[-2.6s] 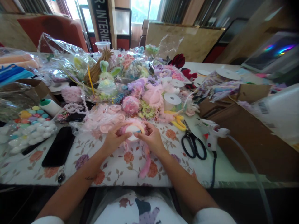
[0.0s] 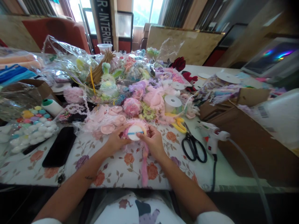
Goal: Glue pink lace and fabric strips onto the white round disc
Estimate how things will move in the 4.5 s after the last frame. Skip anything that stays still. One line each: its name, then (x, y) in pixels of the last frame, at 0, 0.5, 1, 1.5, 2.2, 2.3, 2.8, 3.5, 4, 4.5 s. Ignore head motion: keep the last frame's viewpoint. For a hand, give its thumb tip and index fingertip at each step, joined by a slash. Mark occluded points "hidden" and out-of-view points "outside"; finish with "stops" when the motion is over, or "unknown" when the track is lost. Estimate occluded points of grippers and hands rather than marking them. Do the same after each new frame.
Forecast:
left hand: (134, 140)/(132, 124) (134, 143)/(132, 126) (133, 145)/(134, 127) (130, 135)/(128, 127) (134, 138)/(136, 129) (135, 140)/(139, 131) (134, 142)/(139, 134) (133, 139)/(132, 124) (135, 147)/(144, 138) (131, 141)/(131, 125)
right hand: (137, 132)/(140, 126) (135, 134)/(138, 128) (135, 136)/(137, 129) (137, 133)/(142, 121) (137, 134)/(140, 123) (137, 135)/(139, 124) (137, 136)/(140, 124) (134, 136)/(139, 124) (134, 139)/(136, 125) (134, 139)/(138, 122)

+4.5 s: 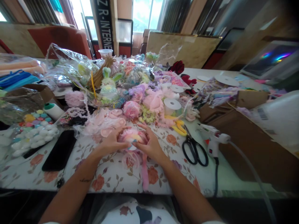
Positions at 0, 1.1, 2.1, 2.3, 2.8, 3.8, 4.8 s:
pink and yellow fabric strip: (145, 169) (139, 146) (120, 150) (136, 125) (135, 129) stops
left hand: (131, 144)/(131, 128) (131, 138)/(126, 124) unknown
right hand: (134, 142)/(137, 125) (138, 133)/(139, 135) (127, 132)/(124, 131) (143, 123)/(144, 121) (135, 132)/(138, 124) (131, 136)/(136, 125) (133, 135)/(138, 122)

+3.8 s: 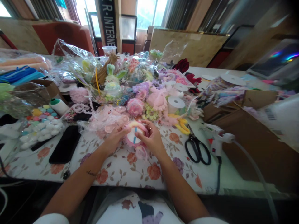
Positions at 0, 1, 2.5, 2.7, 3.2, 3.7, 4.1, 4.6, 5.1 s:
white round disc with pink trim: (135, 134) (136, 133) (138, 135) (138, 135) (138, 133) (133, 127) (130, 124) (129, 125) (130, 127)
pink and yellow fabric strip: (137, 126) (137, 125) (120, 145) (121, 147) (119, 150) (122, 152) stops
white hot glue gun: (219, 138) (219, 138) (219, 138) (219, 138) (219, 138) (220, 136) (204, 138) (151, 140) (150, 141)
left hand: (132, 129)/(135, 126) (135, 134)/(136, 127) (138, 140)/(136, 120) (137, 140)/(134, 120) (135, 136)/(134, 125) (131, 131)/(130, 119) (126, 127)/(127, 117) (125, 128)/(129, 118) (126, 130)/(131, 119)
right hand: (136, 132)/(140, 122) (138, 131)/(142, 119) (136, 140)/(134, 132) (135, 141)/(133, 130) (184, 138)/(184, 133) (209, 142)/(212, 143) (184, 142)/(183, 143) (143, 146)/(144, 156) (143, 147)/(144, 156)

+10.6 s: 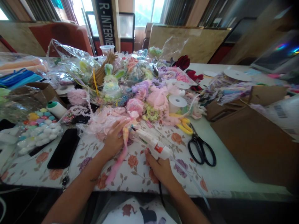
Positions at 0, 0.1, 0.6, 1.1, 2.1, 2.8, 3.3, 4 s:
white hot glue gun: (154, 145) (153, 146) (155, 145) (151, 147) (155, 144) (156, 145) (151, 146) (244, 144)
right hand: (145, 150)/(149, 162) (144, 150)/(149, 163) (146, 149)/(149, 162) (145, 150)/(146, 157) (146, 148)/(149, 162) (146, 149)/(148, 162) (145, 149)/(144, 150) (220, 145)/(218, 149)

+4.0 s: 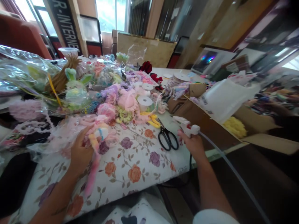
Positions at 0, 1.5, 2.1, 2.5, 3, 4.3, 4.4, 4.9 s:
white round disc with pink trim: hidden (101, 135) (104, 136) (107, 139) (108, 141) (110, 144) (109, 143) (109, 141)
pink and yellow fabric strip: hidden (95, 166) (101, 139) (109, 133) (110, 133) (108, 135) (108, 135) (108, 133)
white hot glue gun: (186, 127) (176, 124) stops
right hand: (177, 131)/(177, 134) (97, 150)/(104, 139) (105, 141)/(106, 142) (109, 133)/(115, 135) (110, 132)/(116, 137) (115, 140)/(111, 137) (113, 143)/(110, 136) (111, 142)/(114, 129)

